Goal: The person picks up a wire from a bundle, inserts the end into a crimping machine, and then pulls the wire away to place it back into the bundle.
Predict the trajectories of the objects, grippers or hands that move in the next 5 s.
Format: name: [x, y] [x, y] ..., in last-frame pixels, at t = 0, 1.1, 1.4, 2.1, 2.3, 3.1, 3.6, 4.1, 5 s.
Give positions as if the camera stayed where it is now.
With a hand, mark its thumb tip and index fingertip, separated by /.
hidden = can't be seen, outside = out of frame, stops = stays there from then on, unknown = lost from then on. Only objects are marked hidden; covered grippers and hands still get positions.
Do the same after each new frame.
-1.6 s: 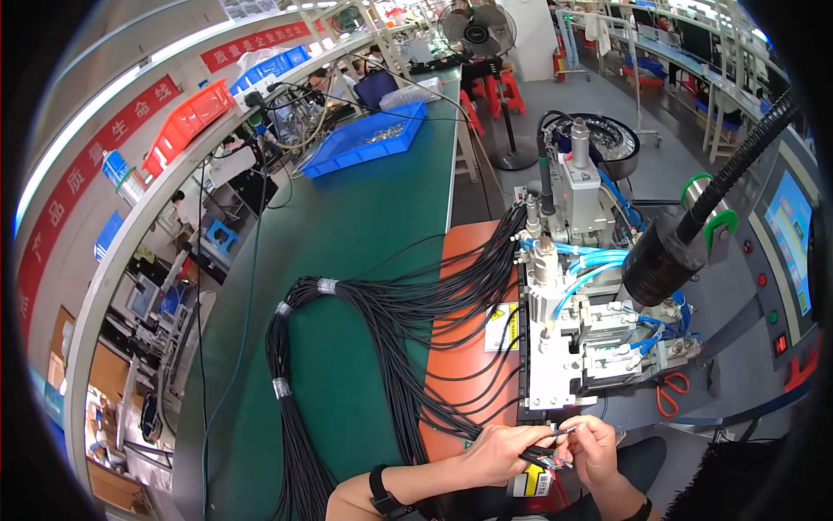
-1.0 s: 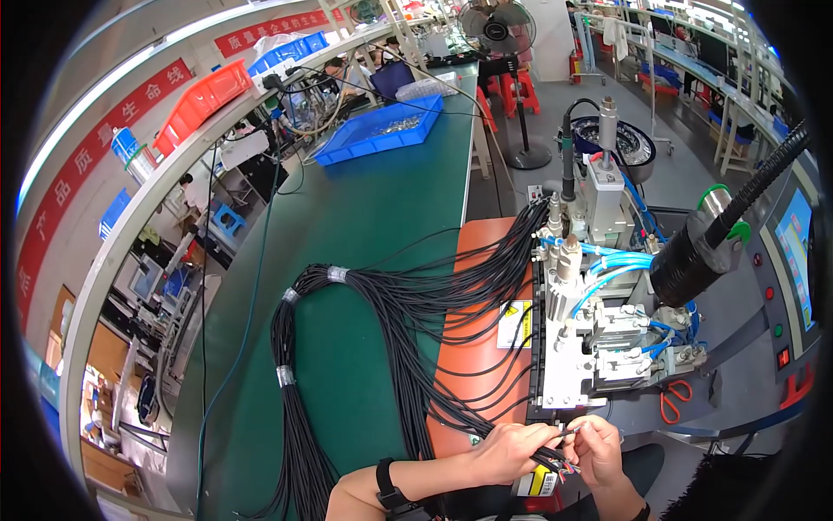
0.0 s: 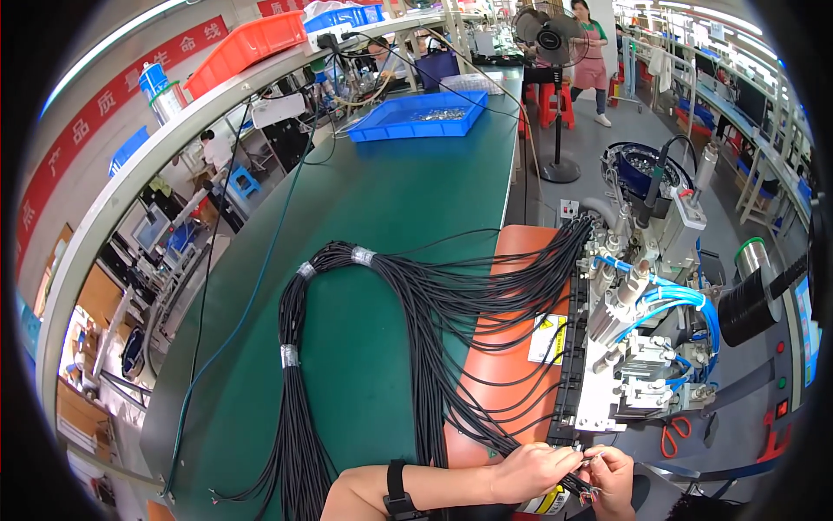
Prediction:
bunch of black cables: [492, 440] [490, 439] [489, 438] [486, 440] [488, 443] [483, 432] [477, 433] [485, 434] [462, 414]
black cable with stripped end: [583, 457] [581, 458] [581, 457] [579, 459] [577, 462] [562, 459] [559, 448] [563, 449] hidden
left hand: [562, 473]/[579, 455] [560, 472]/[576, 455] [560, 472]/[574, 456] [558, 473]/[573, 457] [558, 478]/[571, 468] [548, 476]/[559, 466] [531, 473]/[564, 448] [541, 472]/[567, 450] [521, 455]/[528, 444]
right hand: [590, 454]/[582, 449] [593, 455]/[584, 456] [592, 454]/[584, 455] [587, 456]/[583, 453] [580, 461]/[579, 453] [576, 458]/[571, 451] [571, 458]/[576, 457] [569, 458]/[574, 454] [554, 477]/[555, 466]

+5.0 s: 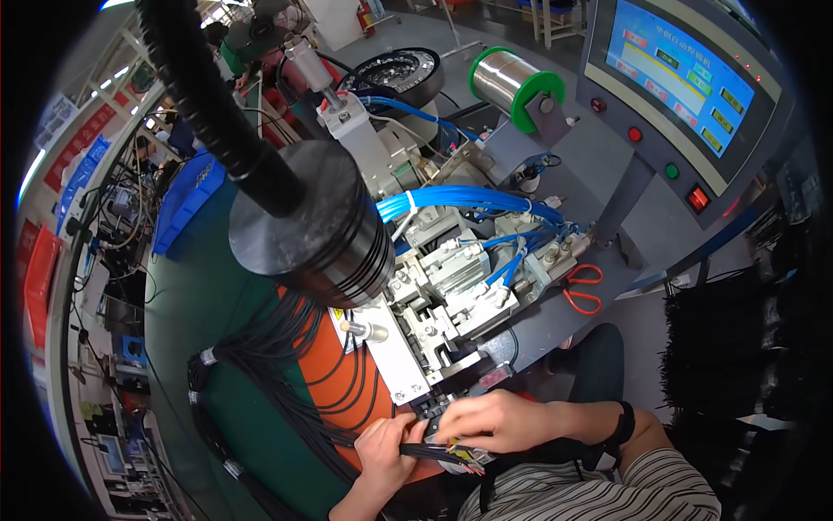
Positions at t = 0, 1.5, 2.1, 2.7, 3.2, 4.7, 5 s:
bunch of black cables: [333, 434] [359, 443] [355, 445] [362, 448] [362, 449] [343, 441] [346, 441]
black cable with stripped end: hidden [447, 415] [454, 419] [452, 397] [452, 397] hidden hidden
left hand: [421, 427]/[412, 417] [456, 423]/[451, 418] [451, 439]/[451, 431] [445, 439]/[451, 400] [450, 432]/[455, 396] [427, 432]/[422, 424] [434, 431]/[428, 416]
right hand: [449, 438]/[442, 428] [464, 409]/[447, 407] [466, 412]/[456, 414] [464, 398]/[474, 396] [465, 399]/[463, 388] [451, 441]/[437, 430] [454, 427]/[440, 417]

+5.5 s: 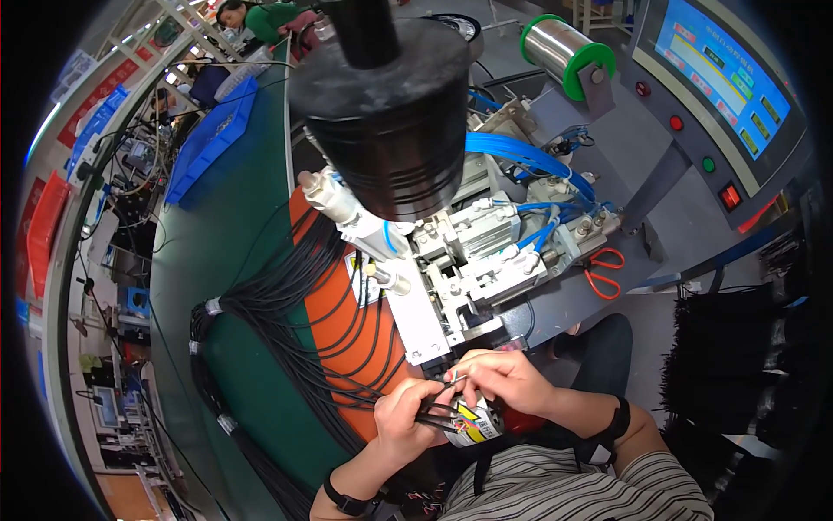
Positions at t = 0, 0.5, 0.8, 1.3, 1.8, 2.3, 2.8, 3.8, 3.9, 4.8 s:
bunch of black cables: [351, 400] [358, 401] [374, 408] [368, 407] [369, 409] [366, 405] [366, 405] [366, 406] [366, 405] [341, 398]
black cable with stripped end: [446, 386] [469, 385] [472, 386] [465, 384] [467, 387] [463, 371] [467, 365] [465, 366] [465, 366] hidden
left hand: [448, 393]/[441, 383] [453, 405]/[459, 387] [473, 404]/[474, 395] [468, 393]/[464, 395] [463, 409]/[458, 406] [452, 410]/[462, 377] [451, 405]/[462, 366] [454, 403]/[465, 367] [454, 403]/[465, 367] [420, 380]/[419, 366]
right hand: [466, 387]/[449, 379] [482, 388]/[473, 382] [476, 381]/[469, 369] [480, 383]/[464, 381] [478, 382]/[465, 378] [482, 372]/[489, 371] [479, 369]/[486, 368] [479, 370]/[490, 366] [477, 369]/[489, 366] [471, 392]/[460, 371]

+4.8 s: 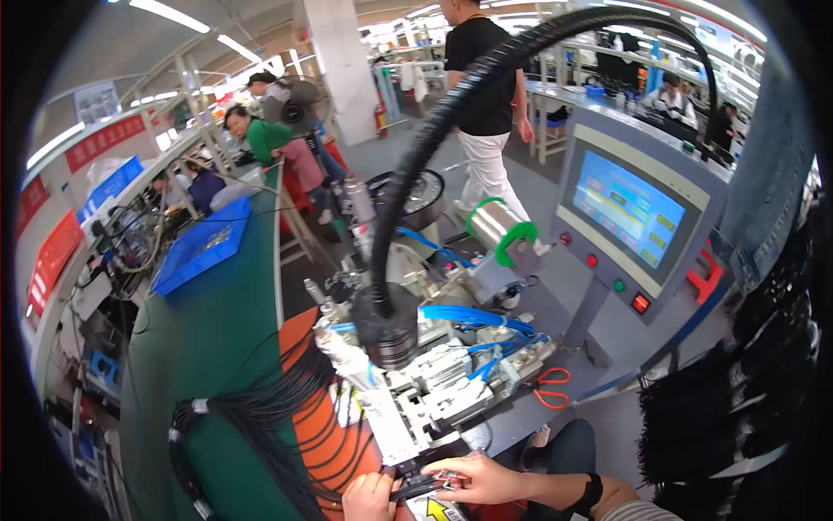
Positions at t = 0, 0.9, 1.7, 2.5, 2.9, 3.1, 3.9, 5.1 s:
bunch of black cables: [325, 495] [341, 495] [351, 501] [350, 501] [351, 503] [350, 503] [345, 505] [335, 506]
left hand: [395, 485]/[394, 473] [427, 482]/[423, 470] [439, 492]/[438, 472] [441, 497]/[432, 481] [439, 502]/[437, 486] [429, 500]/[433, 476] [421, 504]/[430, 473] [420, 499]/[414, 489]
right hand: [440, 491]/[429, 475] [440, 467]/[430, 462] [446, 475]/[438, 462] [450, 477]/[436, 471] [448, 479]/[446, 477] [448, 474]/[456, 471] [447, 476]/[447, 471] [445, 501]/[430, 488]

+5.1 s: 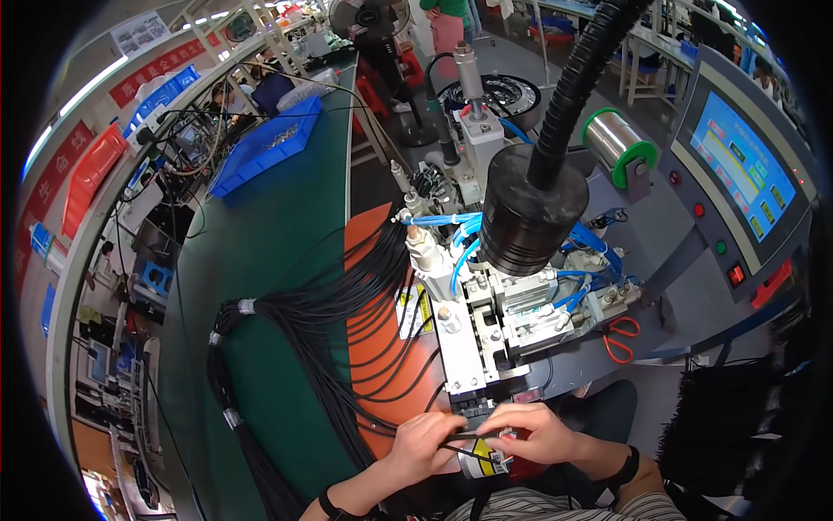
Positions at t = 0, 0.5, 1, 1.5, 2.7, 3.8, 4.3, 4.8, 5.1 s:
bunch of black cables: [375, 427] [387, 421] [391, 425] [393, 422] [388, 425] [366, 420] [387, 420] stops
black cable with stripped end: [466, 435] [483, 410] [478, 416] [483, 413] [480, 403] [439, 400] hidden hidden hidden
left hand: [464, 431]/[462, 419] [482, 421]/[479, 412] [482, 423]/[476, 420] [489, 423]/[483, 418] [465, 436]/[481, 403] [428, 426]/[442, 404] [477, 425]/[476, 415] [472, 422]/[481, 432] [485, 428]/[485, 424]
right hand: [491, 439]/[480, 422] [493, 411]/[482, 397] [487, 426]/[481, 400] [503, 414]/[486, 406] [498, 410]/[509, 410] [498, 409]/[500, 400] [494, 414]/[483, 404] [495, 419]/[479, 417] [488, 423]/[481, 413]

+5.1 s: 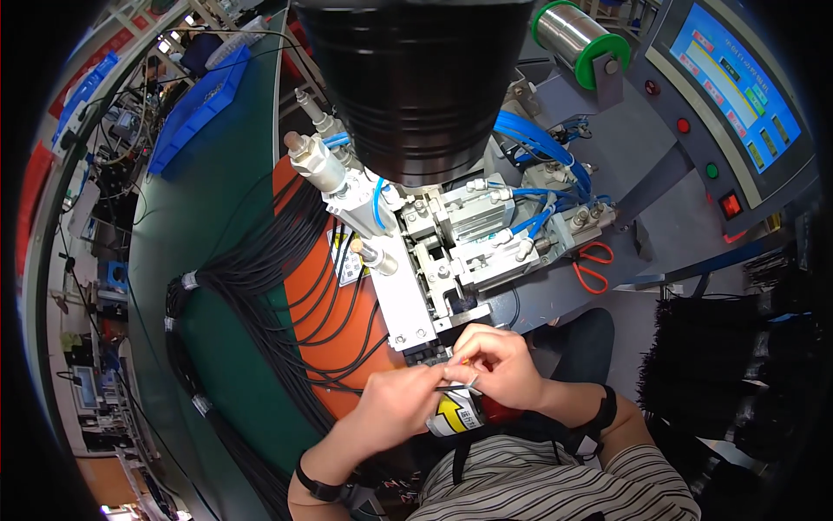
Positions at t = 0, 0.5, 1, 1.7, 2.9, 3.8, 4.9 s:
left hand: [449, 384]/[448, 379] [445, 382]/[442, 377] [438, 387]/[446, 367] [433, 388]/[449, 352] [435, 380]/[434, 369] [440, 379]/[446, 384] [434, 384]/[443, 353]
right hand: [451, 377]/[442, 366] [462, 368]/[448, 357] [460, 360]/[472, 357] [466, 358]/[471, 351] [461, 366]/[445, 349] [460, 366]/[445, 360] [464, 359]/[475, 358]

